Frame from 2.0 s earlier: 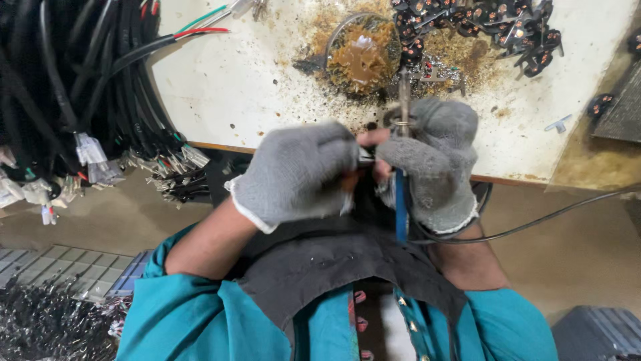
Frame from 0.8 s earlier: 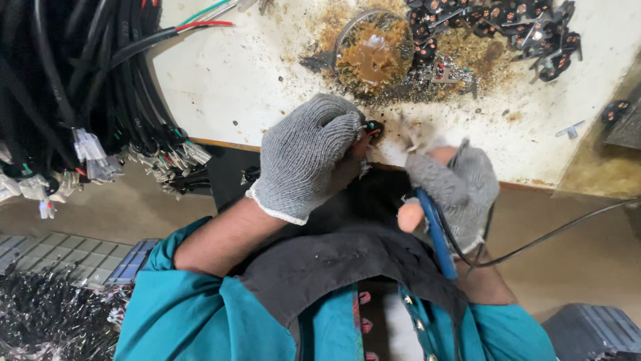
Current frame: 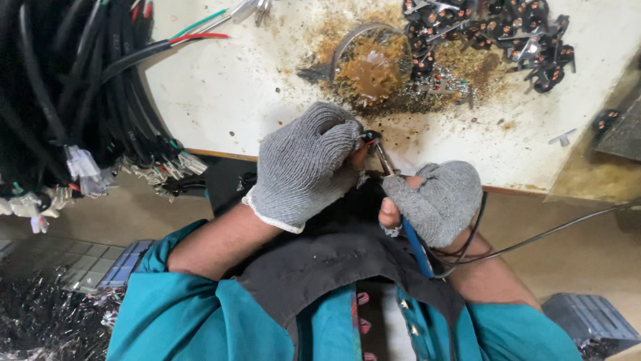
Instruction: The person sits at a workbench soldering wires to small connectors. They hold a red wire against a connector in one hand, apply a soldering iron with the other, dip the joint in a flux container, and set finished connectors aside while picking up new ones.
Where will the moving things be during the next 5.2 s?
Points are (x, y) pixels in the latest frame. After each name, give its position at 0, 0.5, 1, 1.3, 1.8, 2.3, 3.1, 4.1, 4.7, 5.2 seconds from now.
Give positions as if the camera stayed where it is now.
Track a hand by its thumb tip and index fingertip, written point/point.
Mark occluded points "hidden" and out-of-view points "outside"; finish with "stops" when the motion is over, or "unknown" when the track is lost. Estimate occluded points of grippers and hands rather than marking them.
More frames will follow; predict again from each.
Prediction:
blue-handled soldering iron: (403, 206) (402, 206) (398, 205) (401, 208) (400, 209) (616, 143) (468, 171) (425, 156) (449, 167) (433, 167)
small black connector: (547, 78) (547, 78) (547, 78) (547, 78) (547, 78) (547, 78) (411, 150) (403, 120) (398, 139) (388, 144)
left hand: (360, 156)/(352, 147) (361, 157)/(354, 144) (364, 153)/(356, 144) (365, 152)/(354, 143) (361, 154)/(353, 146) (362, 152)/(352, 141) (363, 153)/(352, 143) (358, 153)/(348, 143) (362, 147)/(353, 139) (351, 168)/(356, 150)
right hand: (385, 196)/(400, 209) (392, 191)/(402, 210) (382, 196)/(390, 209) (380, 190)/(389, 204) (381, 204)/(397, 214) (544, 102)/(573, 100) (429, 147)/(435, 169) (383, 147)/(400, 141) (389, 147)/(400, 151) (384, 165)/(392, 137)

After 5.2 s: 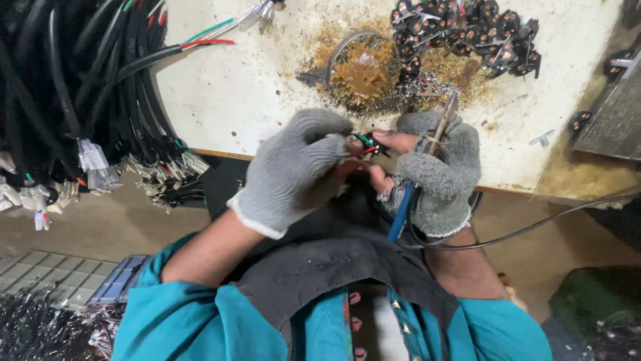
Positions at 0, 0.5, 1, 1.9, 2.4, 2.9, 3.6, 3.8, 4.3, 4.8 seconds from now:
blue-handled soldering iron: (424, 165) (434, 154) (418, 164) (418, 160) (490, 198) (451, 196) (450, 188) (440, 173) (449, 176) (453, 174)
black cable with red and green wires: hidden hidden hidden (88, 45) (351, 191) (360, 202) (348, 187) (346, 174) (344, 199) (335, 178)
left hand: (347, 169)/(351, 150) (356, 90)/(381, 32) (104, 96)/(74, 81) (94, 110)/(65, 81) (295, 214)/(299, 197) (358, 216)/(361, 197) (355, 199)/(349, 185) (353, 185)/(345, 168) (331, 212)/(332, 193) (188, 77)/(182, 68)
right hand: (378, 165)/(384, 137) (407, 137)/(417, 120) (377, 153)/(388, 158) (370, 150)/(383, 152) (408, 192)/(419, 172) (369, 205)/(376, 194) (375, 192)/(386, 181) (377, 185)/(388, 174) (387, 179)/(388, 176) (389, 180)/(391, 181)

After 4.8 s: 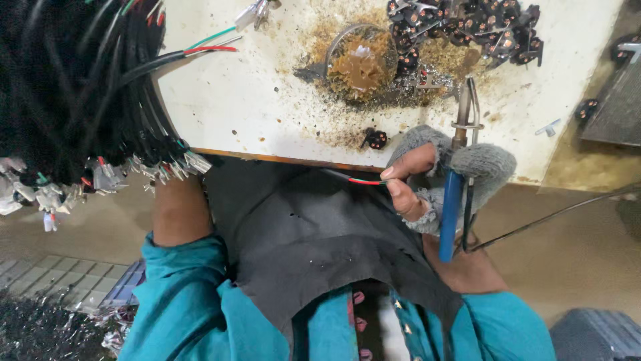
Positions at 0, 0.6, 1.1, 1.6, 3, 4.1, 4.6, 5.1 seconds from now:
blue-handled soldering iron: (457, 168) (455, 170) (453, 168) (450, 164) (467, 168) (456, 187) (440, 190) (455, 167)
black cable with red and green wires: (338, 175) (336, 176) (336, 175) (337, 172) (346, 180) (342, 193) (338, 193) (282, 112)
left hand: (191, 80)/(186, 71) (223, 66)/(218, 62) (215, 57)/(210, 58) (223, 63)/(219, 66) (180, 74)/(181, 88) (355, 198)/(352, 185) (340, 198)/(339, 185) (316, 118)/(296, 112)
right hand: (392, 176)/(394, 177) (387, 179)/(394, 170) (382, 182)/(389, 173) (391, 175)/(399, 167) (389, 175)/(393, 168) (384, 190)/(386, 186) (368, 191)/(373, 186) (397, 148)/(404, 148)

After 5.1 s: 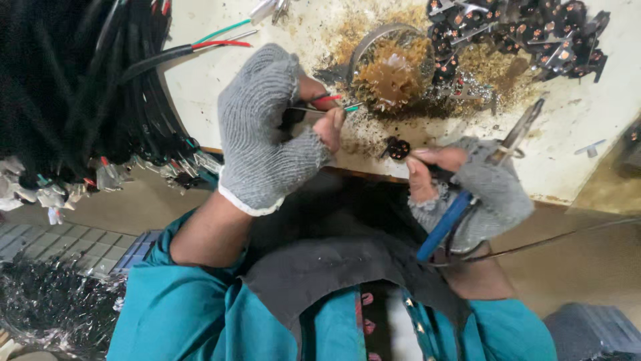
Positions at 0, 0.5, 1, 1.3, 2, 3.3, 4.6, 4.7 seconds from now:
blue-handled soldering iron: (479, 180) (447, 172) (446, 210) (436, 229) (432, 227) (426, 226) (471, 187) (466, 179)
black cable with red and green wires: (297, 113) (307, 101) (370, 162) stops
left hand: (334, 121)/(312, 114) (342, 112)/(320, 102) (369, 174)/(367, 160) (367, 186)/(359, 161) (367, 186)/(356, 163) (371, 175)/(362, 158) (373, 173)/(371, 153) (374, 178)/(371, 155)
right hand: (417, 155)/(425, 155) (391, 160)/(404, 162) (423, 206)/(437, 187) (407, 220)/(417, 213) (411, 221)/(418, 203) (404, 201)/(415, 217) (428, 187)/(428, 183) (429, 164)/(439, 156)

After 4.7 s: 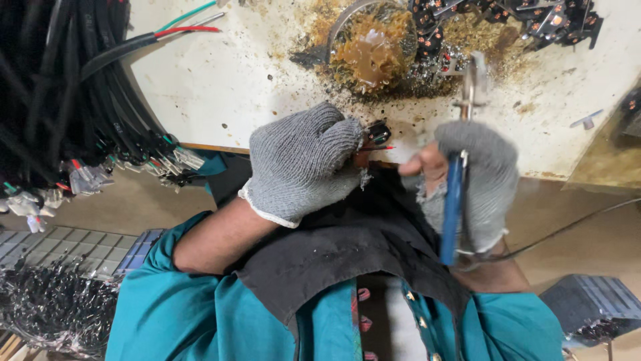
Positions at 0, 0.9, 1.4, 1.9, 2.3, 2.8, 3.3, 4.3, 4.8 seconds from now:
blue-handled soldering iron: (459, 160) (462, 180) (460, 175) (489, 162) (473, 169) (458, 167) (417, 165) (424, 155) (417, 204)
black cable with red and green wires: (364, 147) (364, 159) (352, 166) (295, 94) (302, 85) (313, 179) (342, 215) (358, 134) (359, 132)
small black connector: (379, 132) (376, 131) (363, 106) (313, 12) (312, 4) (350, 124) (376, 169) (366, 126) (370, 127)
left hand: (365, 164)/(359, 141) (360, 174)/(364, 158) (356, 182)/(350, 166) (335, 99)/(312, 101) (340, 82)/(317, 81) (332, 195)/(318, 183) (356, 247)/(348, 223) (358, 140)/(351, 129) (359, 145)/(350, 137)
right hand: (420, 147)/(430, 137) (393, 178)/(398, 167) (389, 176)/(382, 174) (417, 137)/(426, 137) (402, 148)/(412, 145) (383, 149)/(402, 133) (380, 158)/(370, 139) (362, 137)/(368, 124) (385, 202)/(395, 185)

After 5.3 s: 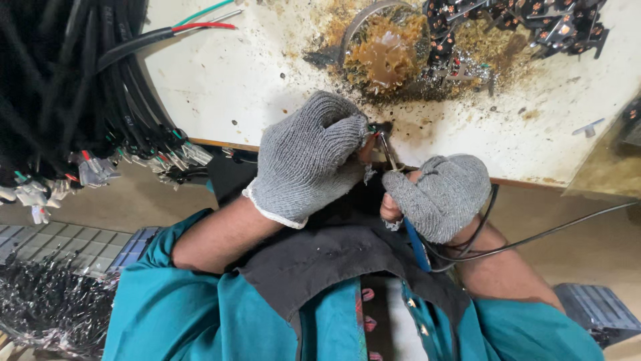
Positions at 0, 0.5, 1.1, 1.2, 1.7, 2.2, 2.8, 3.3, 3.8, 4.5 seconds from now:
blue-handled soldering iron: (404, 201) (415, 205) (406, 200) (405, 202) (472, 174) (582, 54) (437, 163) (435, 155) (398, 181) (468, 176)
black cable with red and green wires: (367, 134) (367, 132) (368, 132) (368, 132) (368, 130) (369, 130) (371, 130) (369, 130) (368, 128) (346, 153)
small black connector: (378, 128) (378, 126) (379, 127) (379, 127) (380, 128) (381, 127) (383, 128) (378, 127) (383, 127) (403, 149)
small black connector: hidden hidden hidden hidden hidden hidden (388, 147) (392, 127) (402, 125) (407, 130)
left hand: (364, 154)/(363, 134) (367, 143)/(364, 129) (363, 156)/(365, 127) (361, 160)/(365, 127) (364, 156)/(362, 132) (366, 153)/(361, 136) (366, 149)/(363, 134) (364, 148)/(363, 134) (366, 147)/(362, 132) (332, 186)/(325, 134)
right hand: (391, 184)/(403, 203) (390, 175)/(397, 174) (387, 185)/(395, 209) (384, 182)/(395, 208) (424, 160)/(437, 164) (491, 38)/(526, 23) (404, 152)/(406, 141) (406, 153)/(399, 143) (369, 181)/(394, 163) (395, 159)/(413, 128)

